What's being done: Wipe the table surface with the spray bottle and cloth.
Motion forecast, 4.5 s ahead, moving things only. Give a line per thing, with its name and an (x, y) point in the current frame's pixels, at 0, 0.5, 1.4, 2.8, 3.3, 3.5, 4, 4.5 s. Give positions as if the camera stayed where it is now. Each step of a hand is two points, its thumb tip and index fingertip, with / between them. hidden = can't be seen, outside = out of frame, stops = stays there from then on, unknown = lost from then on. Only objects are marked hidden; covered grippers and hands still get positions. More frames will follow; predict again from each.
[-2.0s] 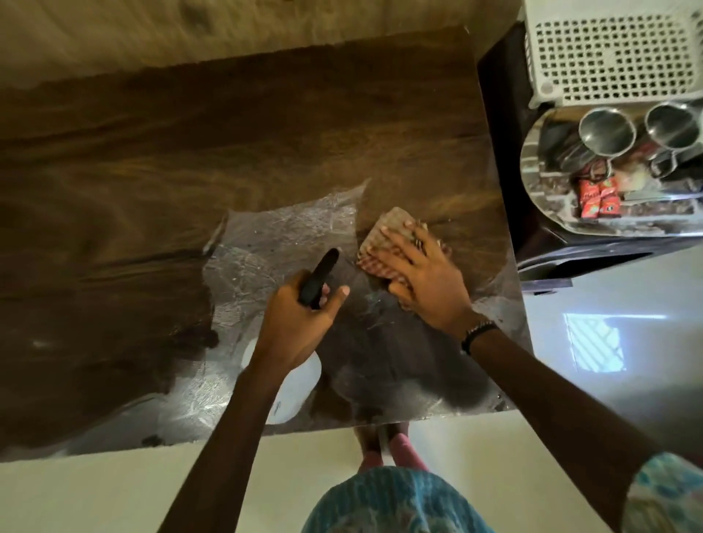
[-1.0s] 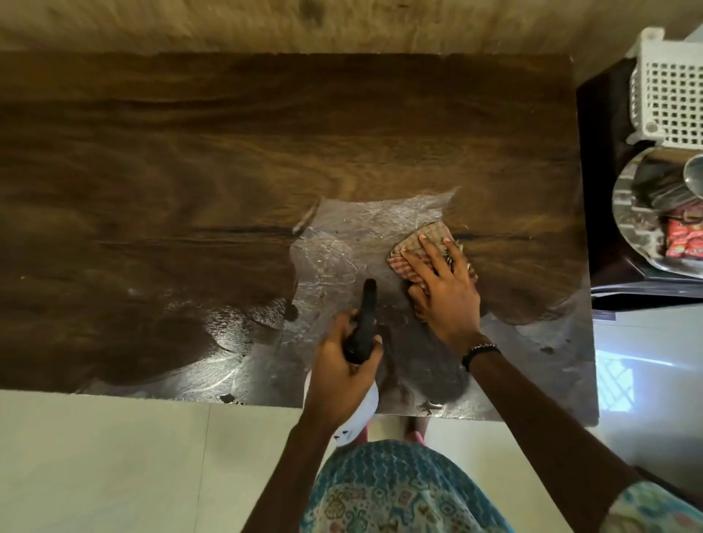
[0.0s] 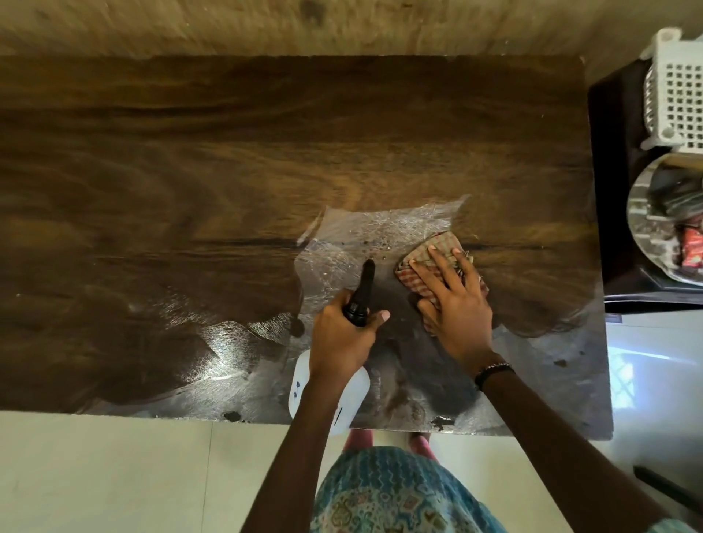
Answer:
white spray bottle with black trigger: (337, 365) (296, 363) (288, 374) (239, 523) (194, 528) outside outside outside
red checkered cloth: (438, 269) (420, 233) (389, 206) (331, 386) (273, 361) (314, 386) (271, 368) (134, 391)
left hand: (387, 309)/(370, 304) (343, 306)/(335, 300) (353, 337)/(346, 327) (296, 454)/(274, 458) (251, 462)/(235, 459) (232, 469)/(221, 466) (191, 461)/(180, 470) (145, 469)/(131, 479)
right hand: (421, 300)/(421, 268) (403, 255)/(402, 225) (382, 230)/(372, 199) (336, 425)/(309, 395) (273, 399)/(248, 366) (311, 422)/(293, 385) (267, 402)/(248, 368) (130, 422)/(107, 384)

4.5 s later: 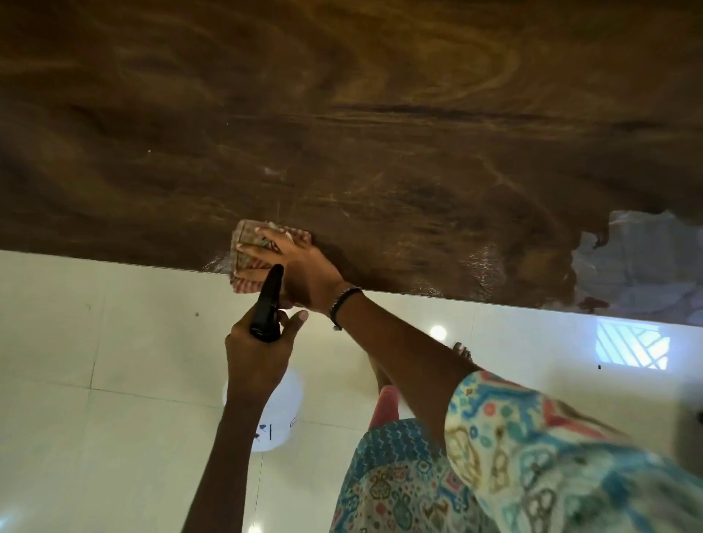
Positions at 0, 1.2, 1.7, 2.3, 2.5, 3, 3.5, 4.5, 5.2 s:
white spray bottle with black trigger: (265, 379) (568, 374) (634, 369) (603, 380) (604, 379) (618, 353) (615, 210) (320, 11) (281, 128)
red checkered cloth: (267, 256) (636, 203) (694, 214) outside (643, 238) outside outside outside (535, 102)
left hand: (304, 313)/(289, 322) (645, 341)/(615, 328) outside/(701, 335) (673, 349)/(638, 327) (664, 343)/(637, 325) (674, 305)/(649, 290) (681, 157)/(664, 145) outside (347, 77)/(340, 70)
right hand: (264, 285)/(243, 245) (630, 229)/(610, 198) (684, 247)/(668, 210) outside (618, 275)/(618, 236) outside outside outside (498, 114)/(523, 91)

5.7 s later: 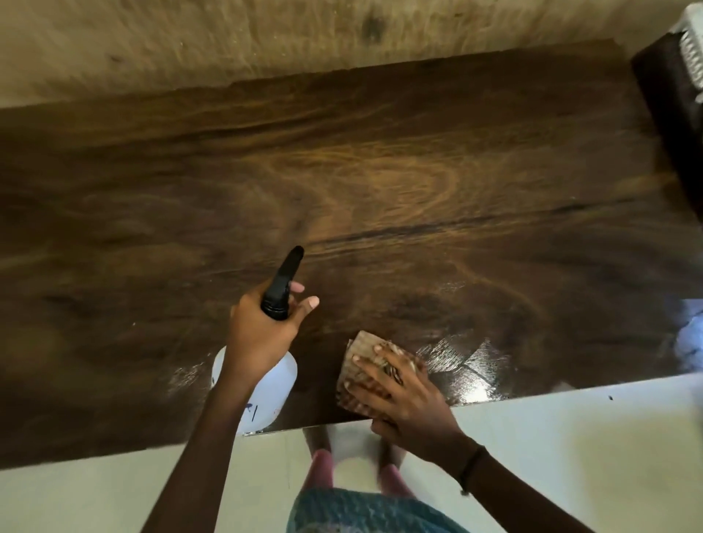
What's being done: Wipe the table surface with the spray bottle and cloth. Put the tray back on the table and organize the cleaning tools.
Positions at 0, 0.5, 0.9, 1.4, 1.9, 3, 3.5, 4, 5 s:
white spray bottle with black trigger: (259, 366) (139, 318) outside outside outside outside outside outside hidden
red checkered cloth: (376, 374) (260, 222) (92, 191) (73, 339) (127, 332) (35, 387) (15, 395) (25, 398) (25, 398)
left hand: (315, 297)/(306, 289) (175, 248)/(168, 244) outside outside outside outside outside (242, 324)/(226, 321) outside
right hand: (373, 420)/(352, 382) (239, 251)/(241, 224) (69, 217)/(72, 192) (42, 374)/(26, 348) (85, 371)/(86, 332) outside/(19, 360) outside/(4, 361) (296, 325)/(294, 312) outside

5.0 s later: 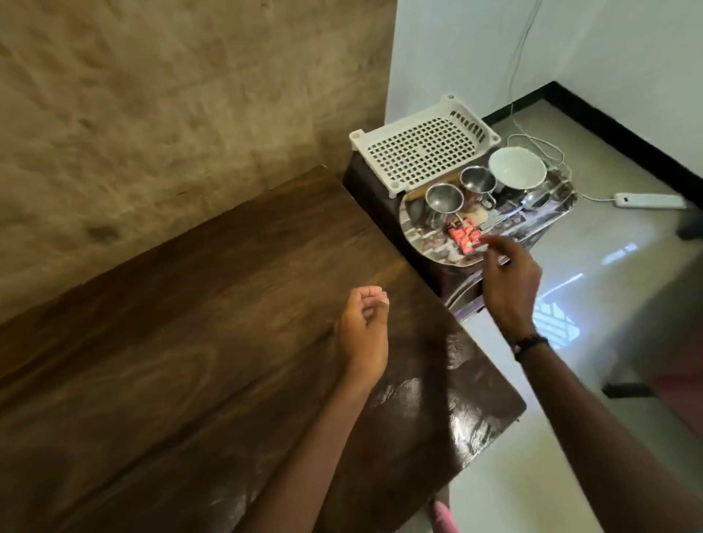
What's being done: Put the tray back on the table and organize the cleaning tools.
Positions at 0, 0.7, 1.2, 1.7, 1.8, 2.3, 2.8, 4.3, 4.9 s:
brick-patterned tray with cups and bowl: (487, 207) (481, 209) (470, 242) (280, 371) (222, 406) (64, 502) (69, 498) (94, 477) (94, 477)
left hand: (384, 298)/(384, 294) (421, 243)/(409, 230) (402, 281)/(386, 263) (165, 449)/(144, 440) (84, 496)/(66, 491) outside outside outside unknown
right hand: (491, 252)/(481, 239) (557, 177)/(551, 172) (560, 207)/(547, 198) (383, 311)/(379, 295) (331, 340)/(331, 322) (173, 426)/(185, 404) (164, 436)/(177, 411) outside outside

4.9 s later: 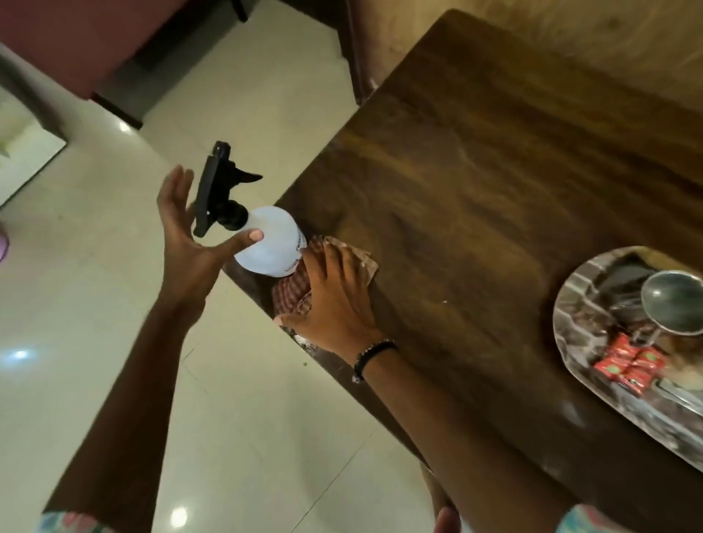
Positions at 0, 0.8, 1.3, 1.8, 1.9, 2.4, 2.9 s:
white spray bottle with black trigger: (258, 233) (322, 269) outside hidden hidden hidden hidden
red checkered cloth: (321, 279) (407, 315) outside hidden hidden outside outside
left hand: (259, 232)/(188, 174) (339, 214)/(337, 171) outside unknown
right hand: (278, 316)/(303, 245) (391, 340)/(393, 286) outside unknown

